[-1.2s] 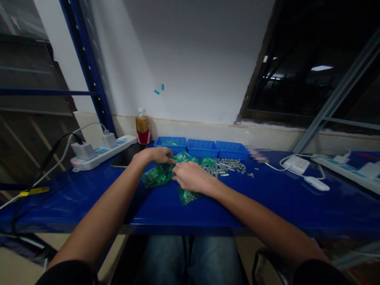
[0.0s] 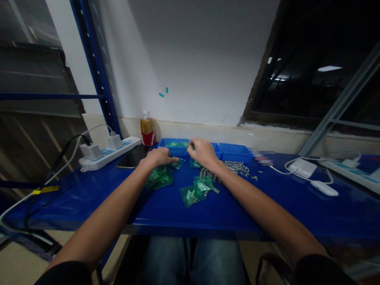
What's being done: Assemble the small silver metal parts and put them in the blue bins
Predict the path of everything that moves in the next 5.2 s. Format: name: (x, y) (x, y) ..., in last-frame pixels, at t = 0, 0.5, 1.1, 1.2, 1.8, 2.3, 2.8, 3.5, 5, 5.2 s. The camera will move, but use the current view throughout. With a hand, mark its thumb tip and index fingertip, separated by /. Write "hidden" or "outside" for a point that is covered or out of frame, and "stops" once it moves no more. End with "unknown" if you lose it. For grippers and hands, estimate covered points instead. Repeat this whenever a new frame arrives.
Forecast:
green plastic parts bag: (176, 165) (175, 132) (174, 144) hidden hidden hidden hidden hidden hidden hidden
green plastic parts bag: (195, 164) (195, 164) (183, 159) (183, 134) (173, 142) hidden hidden hidden hidden hidden
green plastic parts bag: (159, 176) (159, 176) (162, 174) (162, 173) (168, 117) (176, 143) hidden hidden hidden hidden
green plastic parts bag: (161, 182) (161, 182) (161, 182) (161, 182) (166, 174) (182, 135) (181, 141) hidden hidden hidden
green plastic parts bag: hidden hidden hidden hidden (162, 183) (169, 171) (175, 181) (179, 140) hidden hidden
green plastic parts bag: (204, 184) (204, 184) (204, 184) (204, 184) (204, 184) (204, 184) (204, 184) (203, 186) (206, 162) (206, 163)
left hand: (178, 160)/(170, 161) (173, 134)/(172, 129) (163, 179)/(156, 170) (162, 177)/(159, 168) (166, 126)/(167, 121) (164, 172)/(164, 164) (171, 167)/(167, 162) (175, 138)/(174, 129) (192, 141)/(194, 136) (184, 146)/(180, 148)
right hand: (191, 145)/(190, 146) (190, 139)/(188, 139) (187, 159)/(187, 161) (188, 138)/(186, 138) (169, 177)/(171, 165) (190, 134)/(186, 137) (184, 159)/(183, 150) (192, 167)/(191, 164) (209, 152)/(207, 155) (208, 154)/(206, 156)

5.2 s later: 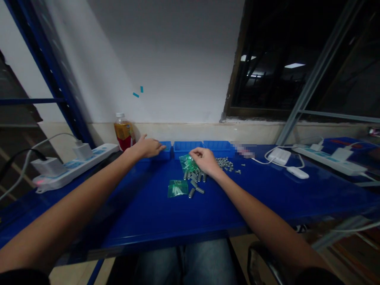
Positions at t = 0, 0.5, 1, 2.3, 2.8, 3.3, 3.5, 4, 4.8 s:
green plastic parts bag: (178, 188) (180, 188) (151, 133) (154, 147) hidden hidden hidden hidden hidden
green plastic parts bag: (188, 163) (186, 136) (158, 143) hidden hidden hidden hidden hidden hidden
green plastic parts bag: (196, 164) (196, 164) hidden (184, 155) (157, 147) (154, 146) hidden hidden hidden
small silver metal part: hidden hidden hidden hidden (181, 169) (181, 169) (181, 167) (196, 137) hidden
left hand: (165, 148)/(162, 150) (181, 185)/(181, 174) (148, 134)/(150, 132) (182, 160)/(183, 155) (146, 151)/(154, 148) (179, 171)/(179, 167) (177, 167)/(176, 168) (189, 170)/(184, 169) (180, 178)/(182, 174)
right hand: (190, 153)/(189, 156) (195, 132)/(194, 132) (175, 147)/(174, 149) (187, 151)/(183, 152) (188, 153)/(187, 152) (185, 163)/(184, 162) (183, 167)/(181, 162) (196, 141)/(196, 138) (189, 150)/(189, 149)

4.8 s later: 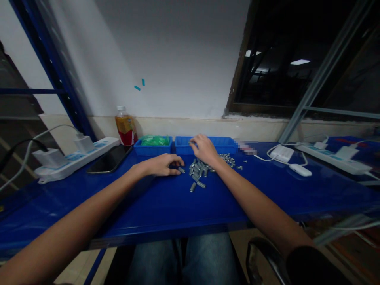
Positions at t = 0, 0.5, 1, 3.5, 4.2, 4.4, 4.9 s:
small silver metal part: (181, 170) (182, 155) (181, 164) hidden hidden hidden hidden
small silver metal part: hidden hidden hidden (184, 156) (187, 156) (187, 155) (195, 147)
left hand: (180, 173)/(183, 169) (184, 154)/(184, 160) (179, 164)/(179, 166) (185, 160)/(184, 162) (187, 160)/(188, 157) (186, 157)/(186, 158) (190, 167)/(191, 164)
right hand: (190, 145)/(190, 144) (185, 153)/(183, 152) (185, 165)/(184, 161) (186, 158)/(180, 154) (189, 157)/(189, 160) (187, 159)/(187, 156) (198, 146)/(200, 144)

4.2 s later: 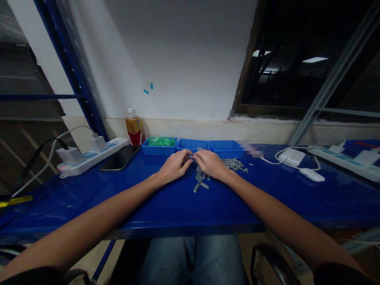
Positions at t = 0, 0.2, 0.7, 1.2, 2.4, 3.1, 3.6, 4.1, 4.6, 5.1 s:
small silver metal part: (192, 157) (191, 156) (200, 148) hidden hidden hidden hidden hidden hidden hidden
small silver metal part: hidden hidden hidden (191, 158) (198, 149) hidden hidden hidden hidden hidden
small silver metal part: hidden hidden hidden hidden hidden hidden (198, 168) (195, 159) (201, 143) hidden
small silver metal part: hidden hidden hidden hidden hidden hidden hidden hidden (202, 166) (194, 157)
left hand: (192, 161)/(192, 157) (191, 158)/(191, 159) (195, 167)/(196, 165) (192, 157)/(188, 165) (192, 156)/(194, 156) (193, 156)/(191, 163) (198, 172)/(199, 169) (194, 161)/(193, 165) (200, 166)/(203, 164) (193, 154)/(192, 161)
right hand: (194, 158)/(194, 160) (192, 159)/(192, 156) (203, 147)/(205, 145) (193, 165)/(191, 161) (200, 149)/(200, 152) (195, 162)/(194, 159) (203, 146)/(204, 142) (196, 160)/(193, 157) (202, 144)/(203, 145) (196, 159)/(196, 158)

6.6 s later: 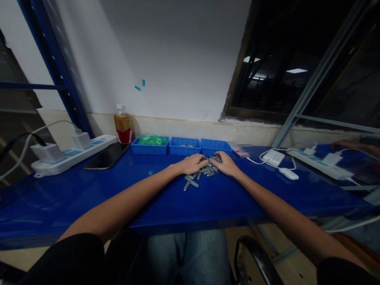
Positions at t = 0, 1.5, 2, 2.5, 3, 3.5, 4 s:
small silver metal part: hidden hidden (181, 164) (179, 156) (181, 158) (183, 158) hidden
left hand: (208, 162)/(206, 159) (189, 148)/(185, 145) (177, 163)/(179, 164) (179, 152)/(182, 153) (177, 160)/(180, 159) (179, 157)/(181, 152) (185, 168)/(186, 165)
right hand: (210, 160)/(213, 157) (193, 161)/(194, 160) (187, 161)/(185, 161) (186, 147)/(185, 147) (185, 160)/(182, 155) (185, 160)/(181, 155) (191, 144)/(193, 142)

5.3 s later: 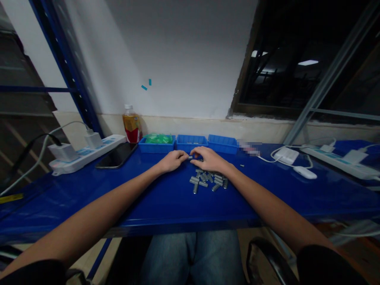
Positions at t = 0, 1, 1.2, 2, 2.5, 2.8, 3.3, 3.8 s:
small silver metal part: (190, 158) (194, 138) hidden hidden hidden hidden hidden hidden
small silver metal part: hidden hidden (198, 161) (193, 157) (194, 152) (193, 151) (191, 150) hidden
left hand: (189, 157)/(188, 162) (191, 153)/(194, 154) (195, 162)/(198, 162) (194, 157)/(192, 159) (193, 153)/(195, 158) (197, 168)/(199, 168) (191, 149)/(191, 148) (196, 164)/(193, 163)
right hand: (192, 162)/(190, 157) (196, 141)/(196, 141) (206, 137)/(207, 137) (203, 148)/(204, 142) (196, 150)/(197, 150) (215, 140)/(218, 139) (192, 153)/(193, 152) (199, 154)/(200, 153)

